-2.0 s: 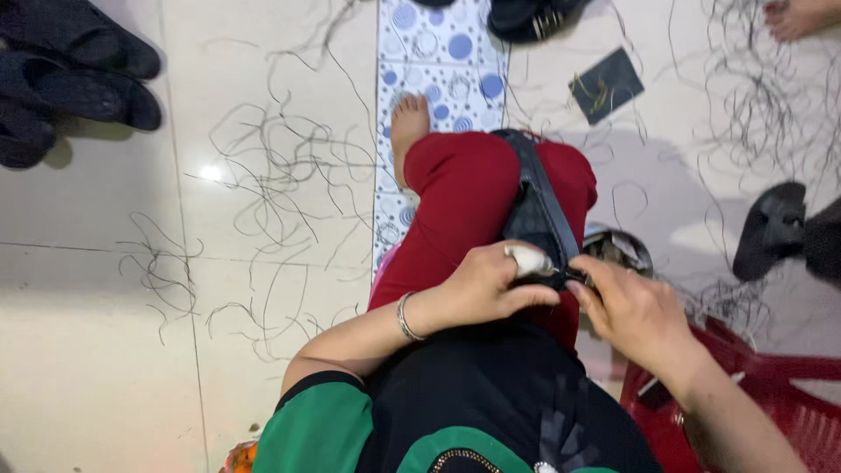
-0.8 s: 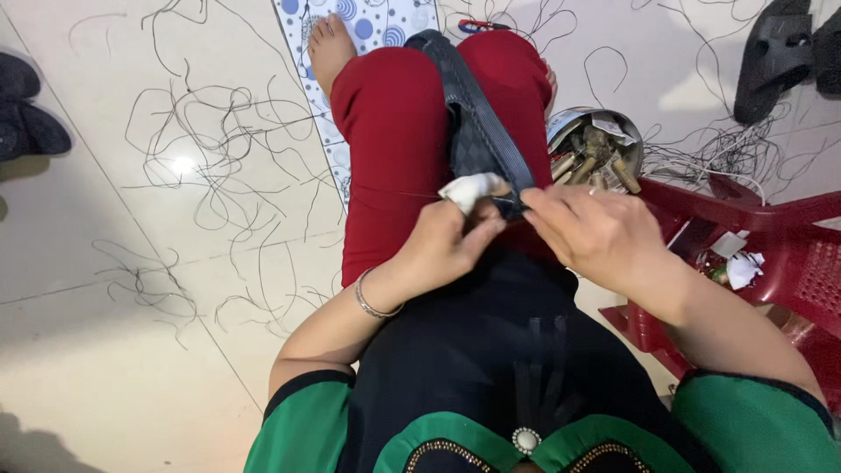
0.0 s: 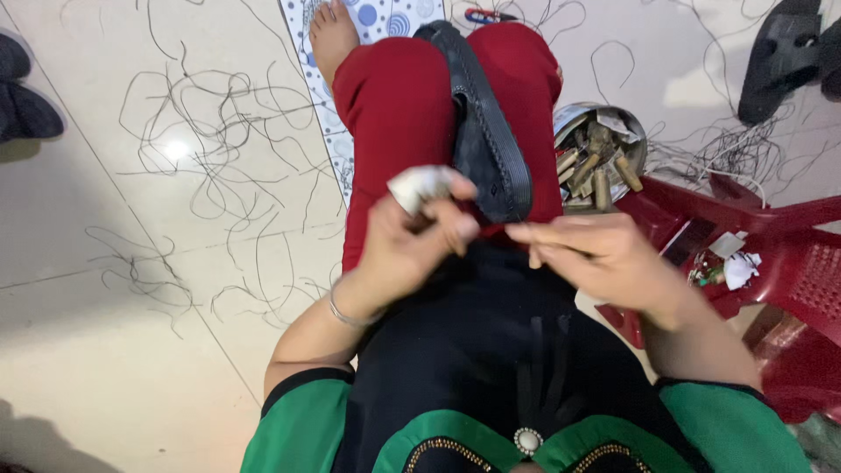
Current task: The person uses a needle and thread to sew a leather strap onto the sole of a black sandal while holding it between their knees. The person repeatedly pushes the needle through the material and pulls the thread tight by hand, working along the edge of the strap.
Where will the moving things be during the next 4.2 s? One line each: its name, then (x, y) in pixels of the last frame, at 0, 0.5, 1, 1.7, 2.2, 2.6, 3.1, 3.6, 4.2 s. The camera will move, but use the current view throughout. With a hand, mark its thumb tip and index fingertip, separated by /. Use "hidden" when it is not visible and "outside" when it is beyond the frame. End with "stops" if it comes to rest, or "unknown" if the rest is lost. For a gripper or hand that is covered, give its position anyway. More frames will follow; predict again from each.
wooden-handled stitching needle: (539, 247) (561, 243) (583, 240) (610, 179) (572, 196) (523, 189) (537, 190) (577, 248) (579, 222)
black sewing thread: (489, 234) (408, 186) (512, 212) (401, 182) (373, 174) (373, 174) (398, 179) (539, 215) (436, 191)
left hand: (475, 223)/(466, 187) (291, 148)/(278, 127) (479, 203)/(453, 190) (303, 176)/(299, 144) (510, 222)/(489, 141) (515, 220)/(499, 145) (503, 210)/(508, 182) (455, 169)/(465, 150) (402, 183)/(409, 173)
right hand: (539, 247)/(512, 234) (805, 127)/(784, 114) (538, 227)/(523, 228) (592, 190)/(595, 127) (589, 219)/(539, 196) (527, 199)/(531, 178) (545, 201)/(542, 187) (555, 235)/(577, 261) (531, 211)/(532, 193)

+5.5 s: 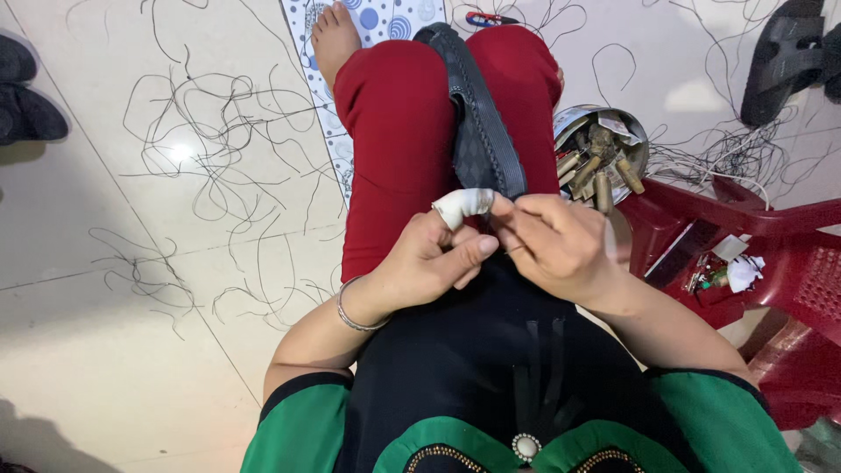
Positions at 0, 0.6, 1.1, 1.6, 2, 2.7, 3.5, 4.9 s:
wooden-handled stitching needle: (513, 223) (592, 148) (575, 195) (586, 175) (567, 184) (533, 183) (560, 191) (584, 218)
black sewing thread: (491, 221) (452, 179) (427, 148) (421, 170) (358, 151) (390, 168) (401, 174) (392, 176)
left hand: (494, 243)/(504, 207) (371, 177)/(411, 184) (289, 86)/(323, 91) (224, 132)/(235, 153) (487, 199)/(458, 128) (494, 238)/(494, 231) (486, 213)/(485, 162) (493, 179)/(501, 150)
right hand: (501, 221)/(503, 218) (653, 151)/(634, 136) (583, 129)/(572, 170) (598, 195)/(570, 151) (583, 209)/(535, 179) (539, 193)/(538, 168) (573, 199)/(533, 180) (560, 172)/(569, 214)

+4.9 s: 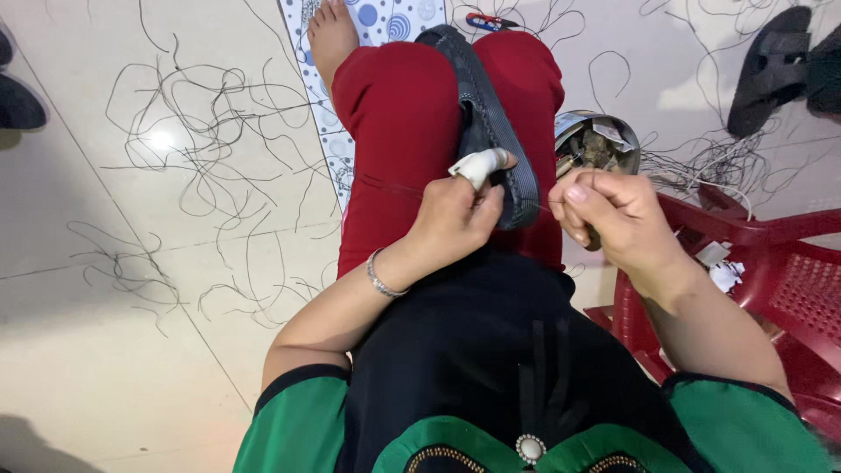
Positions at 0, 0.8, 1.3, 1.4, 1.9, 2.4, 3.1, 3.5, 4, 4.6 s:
black checkered slide sandal: (489, 125) (485, 161) (485, 161) (485, 161) (485, 161) (485, 161) (490, 151) (489, 159) (488, 155) (500, 168)
wooden-handled stitching needle: (591, 236) (528, 275) (734, 194) (773, 178) (552, 283) (586, 225) (563, 232) (530, 233) (565, 239) (572, 255)
black sewing thread: (401, 188) (396, 245) (406, 233) (408, 230) (418, 217) (447, 243) (378, 223) (383, 228) (404, 226) (538, 230)
left hand: (500, 192)/(509, 164) (491, 266)/(479, 229) (445, 288)/(414, 297) (442, 299)/(427, 301) (280, 135)/(321, 154) (422, 250)/(423, 222) (516, 266)/(498, 188) (500, 250)/(490, 227) (496, 249)/(499, 216) (511, 230)/(521, 206)
right hand: (570, 190)/(576, 231) (503, 265)/(491, 256) (805, 138)/(813, 126) (743, 159)/(758, 137) (550, 235)/(536, 267) (558, 245)/(557, 195) (595, 248)/(531, 225) (530, 239)/(534, 222) (553, 251)/(541, 235) (573, 205)/(539, 218)

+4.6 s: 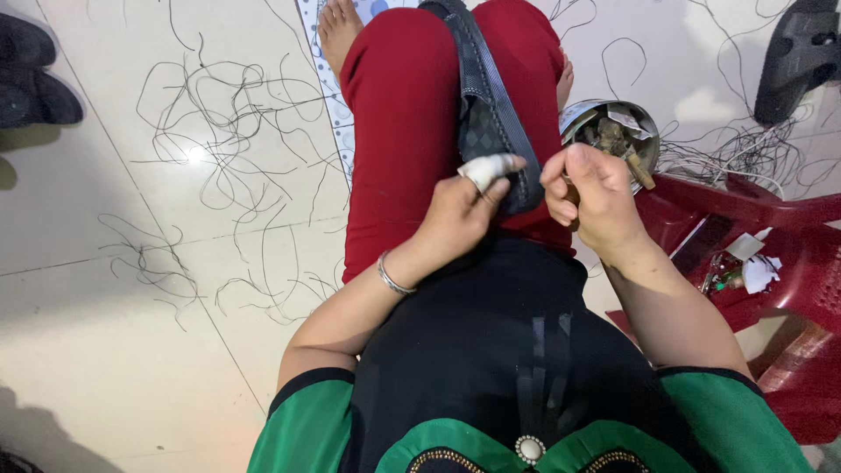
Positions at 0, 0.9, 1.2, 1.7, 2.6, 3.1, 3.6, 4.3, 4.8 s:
black checkered slide sandal: (491, 108) (508, 184) (508, 184) (458, 186) (417, 131) (418, 164) (418, 164) (400, 149) (420, 133)
wooden-handled stitching needle: (574, 210) (567, 225) (564, 230) (499, 246) (485, 228) (505, 224) (479, 220) (497, 228) (519, 230)
black sewing thread: (536, 181) (420, 200) (442, 217) hidden hidden hidden hidden hidden hidden
left hand: (509, 184)/(519, 159) (277, 178)/(263, 158) (467, 260)/(426, 247) (462, 245)/(431, 247) (470, 238)/(429, 242) (414, 230)/(401, 206) (389, 288)/(384, 280) (425, 238)/(423, 208) (486, 245)/(443, 171)
right hand: (573, 155)/(539, 174) outside (540, 234)/(544, 200) (492, 248)/(470, 235) (454, 219)/(448, 212) (481, 227)/(477, 203) (461, 226)/(445, 208) (485, 232)/(457, 216) (518, 244)/(494, 199)

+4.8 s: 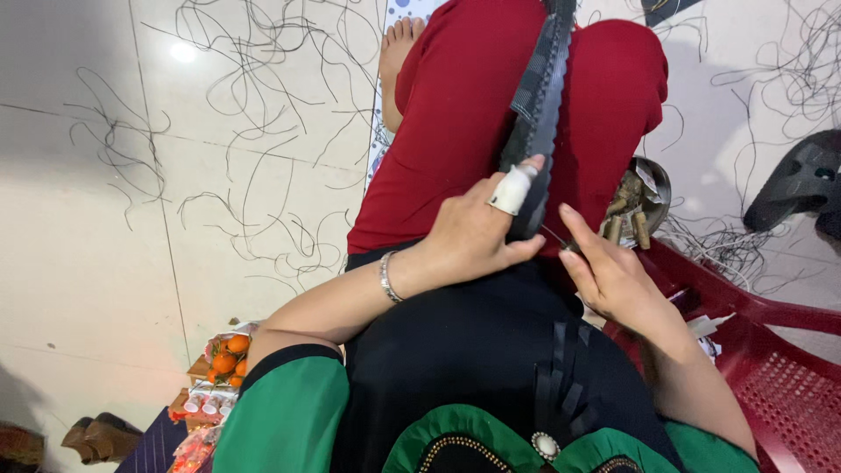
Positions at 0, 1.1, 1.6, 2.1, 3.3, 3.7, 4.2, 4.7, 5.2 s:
black checkered slide sandal: (541, 112) (533, 124) (548, 95) (651, 155) (542, 264) (513, 227) (480, 208) (513, 235) (503, 232)
black sewing thread: hidden hidden hidden (667, 265) hidden hidden hidden (437, 164) (389, 185)
small red thread snips: (664, 346) (664, 346) (664, 346) (664, 346) (660, 344) (674, 312) (616, 237) (664, 244) (415, 212)
left hand: (542, 248)/(532, 160) (534, 228)/(511, 143) (498, 219)/(506, 167) (546, 238)/(575, 187) (631, 206)/(644, 195) (623, 172)/(631, 169) (616, 185)/(629, 181) (424, 228)/(394, 196) (384, 186)/(378, 190)
right hand: (562, 259)/(557, 208) outside (592, 238)/(571, 236) (663, 304)/(632, 309) (656, 344)/(656, 344) (685, 297)/(719, 282) (599, 240)/(620, 228) (669, 251)/(677, 227) (417, 213)/(430, 193)

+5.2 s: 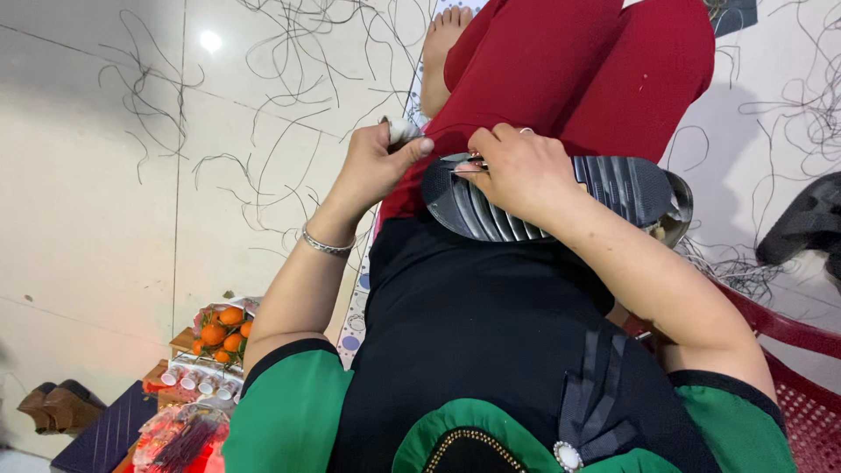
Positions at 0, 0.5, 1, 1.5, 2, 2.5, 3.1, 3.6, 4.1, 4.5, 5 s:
black checkered slide sandal: (552, 197) (552, 197) (550, 202) (371, 26) (259, 51) hidden hidden hidden hidden hidden hidden
wooden-handled stitching needle: hidden hidden hidden (663, 200) hidden hidden hidden hidden (721, 182) (685, 251) hidden
black sewing thread: (434, 147) (280, 70) hidden hidden hidden hidden hidden hidden hidden hidden hidden
small red thread snips: (467, 164) (474, 142) (712, 150) (701, 138) (682, 121) (719, 138) (698, 373) (691, 361) (691, 361) hidden hidden
left hand: (429, 146)/(421, 151) (241, 62)/(255, 83) (429, 224)/(473, 178) (320, 95)/(332, 90) (281, 87)/(272, 89) outside (565, 115)/(570, 91) (565, 118)/(572, 95) (636, 12)/outside outside outside
right hand: (464, 171)/(480, 152) (469, 150)/(488, 135) (728, 141)/(723, 155) (725, 128)/(698, 122) (691, 106)/(677, 110) (682, 134)/(674, 129) (681, 367)/(682, 367) (733, 222)/(744, 206) (718, 150)/(716, 142) (670, 173)/(662, 165) outside

